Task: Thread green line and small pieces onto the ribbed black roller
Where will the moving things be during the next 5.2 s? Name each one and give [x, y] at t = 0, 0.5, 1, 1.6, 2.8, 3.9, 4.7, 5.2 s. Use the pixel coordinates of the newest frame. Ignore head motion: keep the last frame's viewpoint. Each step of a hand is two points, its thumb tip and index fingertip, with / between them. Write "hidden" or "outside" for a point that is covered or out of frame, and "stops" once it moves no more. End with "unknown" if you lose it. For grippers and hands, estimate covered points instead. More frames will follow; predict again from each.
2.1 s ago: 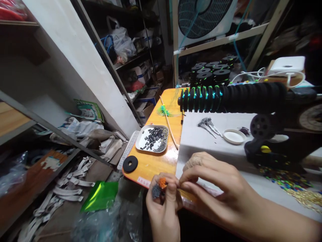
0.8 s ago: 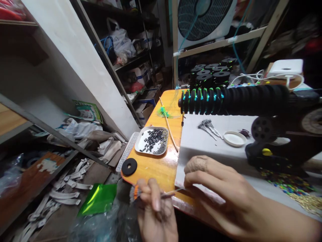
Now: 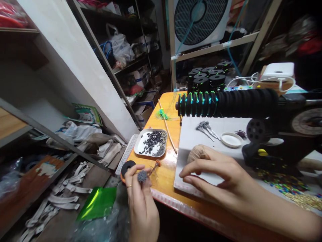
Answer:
bunch of gray beads on wire loops: [142, 177] [175, 186] [166, 186] [156, 184] [165, 184] [111, 175] [152, 137] [153, 179]
left hand: [145, 178]/[150, 173] [181, 186]/[183, 188] [172, 186]/[170, 181] [165, 185]/[172, 203] [169, 188]/[175, 211] [127, 162]/[130, 174] [157, 140]/[158, 140] [178, 181]/[174, 182]
right hand: [188, 175]/[184, 182] [185, 179]/[180, 183] [187, 184]/[183, 192] [185, 186]/[182, 189] [193, 187]/[184, 188] [196, 176]/[187, 182] [192, 171]/[189, 179] [194, 189]/[200, 201]

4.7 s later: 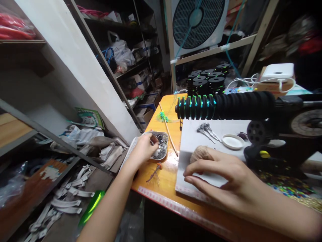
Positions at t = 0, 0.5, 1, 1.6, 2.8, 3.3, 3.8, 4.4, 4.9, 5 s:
bunch of gray beads on wire loops: [153, 140] [154, 181] [153, 189] [155, 194] [144, 189] [136, 203] [156, 187] [178, 192] stops
left hand: [158, 143]/[159, 143] [178, 184]/[174, 185] [183, 189]/[173, 188] [184, 190]/[176, 192] [165, 191]/[169, 195] [162, 197]/[165, 195] [169, 184]/[168, 178] [182, 190]/[170, 182] [178, 195]/[171, 183] [178, 192]/[171, 184]
right hand: [192, 174]/[189, 182] [194, 192]/[200, 203] [195, 194]/[195, 202] [189, 186]/[182, 190] [184, 198]/[176, 198] [196, 132]/[178, 128] [189, 203]/[181, 204] [191, 186]/[190, 195] [191, 186]/[186, 194] [192, 189]/[187, 197]

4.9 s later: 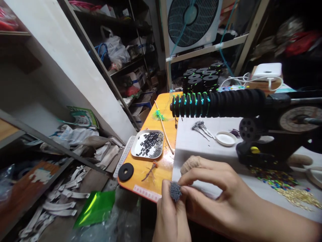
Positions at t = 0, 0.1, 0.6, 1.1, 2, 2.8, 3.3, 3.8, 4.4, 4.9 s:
bunch of gray beads on wire loops: [175, 191] [175, 192] [156, 184] [154, 186] [127, 202] [149, 171] [157, 191] [165, 196] [153, 213] [161, 215]
bunch of orange beads on wire loops: [154, 165] [154, 165] [154, 165] [154, 165] [154, 165] [157, 177] [171, 183] [176, 187] [162, 199] [169, 201]
left hand: [174, 193]/[167, 181] [174, 190]/[167, 182] [165, 186]/[174, 204] [165, 187]/[171, 198] [139, 195]/[143, 207] [161, 179]/[155, 181] [174, 183]/[173, 190] [188, 188]/[180, 184] [163, 191]/[167, 196] [168, 193]/[173, 195]
right hand: [186, 184]/[181, 192] [186, 186]/[181, 195] [181, 195]/[178, 189] [181, 193]/[176, 192] [188, 193]/[181, 198] [187, 177]/[182, 184] [181, 181]/[177, 186] [186, 180]/[184, 189] [180, 193]/[175, 196] [181, 196]/[174, 195]

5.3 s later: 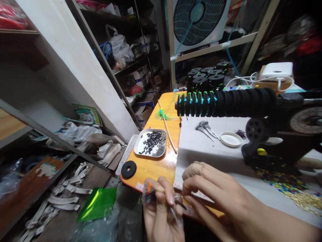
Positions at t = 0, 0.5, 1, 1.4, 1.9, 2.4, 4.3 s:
bunch of gray beads on wire loops: [147, 196] [145, 177] [146, 180] [174, 182] [167, 187] [156, 187] [141, 219]
bunch of orange beads on wire loops: [149, 188] [152, 171] [171, 167] stops
left hand: [157, 189]/[162, 196] [153, 173]/[154, 175] [150, 178]/[157, 175] [180, 183]/[183, 181] [176, 186]/[173, 184] [167, 186]/[169, 193] [153, 217]/[157, 213]
right hand: [193, 193]/[185, 200] [194, 176]/[190, 182] [190, 179]/[183, 186] [189, 180]/[180, 183] [191, 183]/[187, 190] [184, 188]/[182, 192] [202, 184]/[192, 191]

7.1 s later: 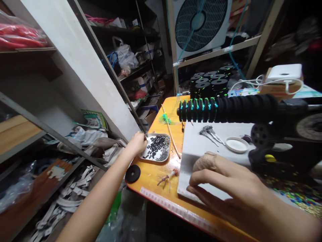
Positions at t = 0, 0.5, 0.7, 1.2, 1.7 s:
bunch of gray beads on wire loops: [151, 182] [155, 168] [155, 182] [157, 187] [158, 189]
small black tube piece: hidden [175, 180] [175, 187] [178, 195] [182, 198]
left hand: [150, 138]/[149, 136] [178, 179]/[172, 177] [178, 190]/[174, 183] [182, 196]/[179, 192] [186, 199]/[179, 192]
right hand: [195, 182]/[194, 191] [198, 186]/[194, 197] [200, 197]/[198, 207] [208, 202]/[207, 217] [208, 202]/[201, 212]

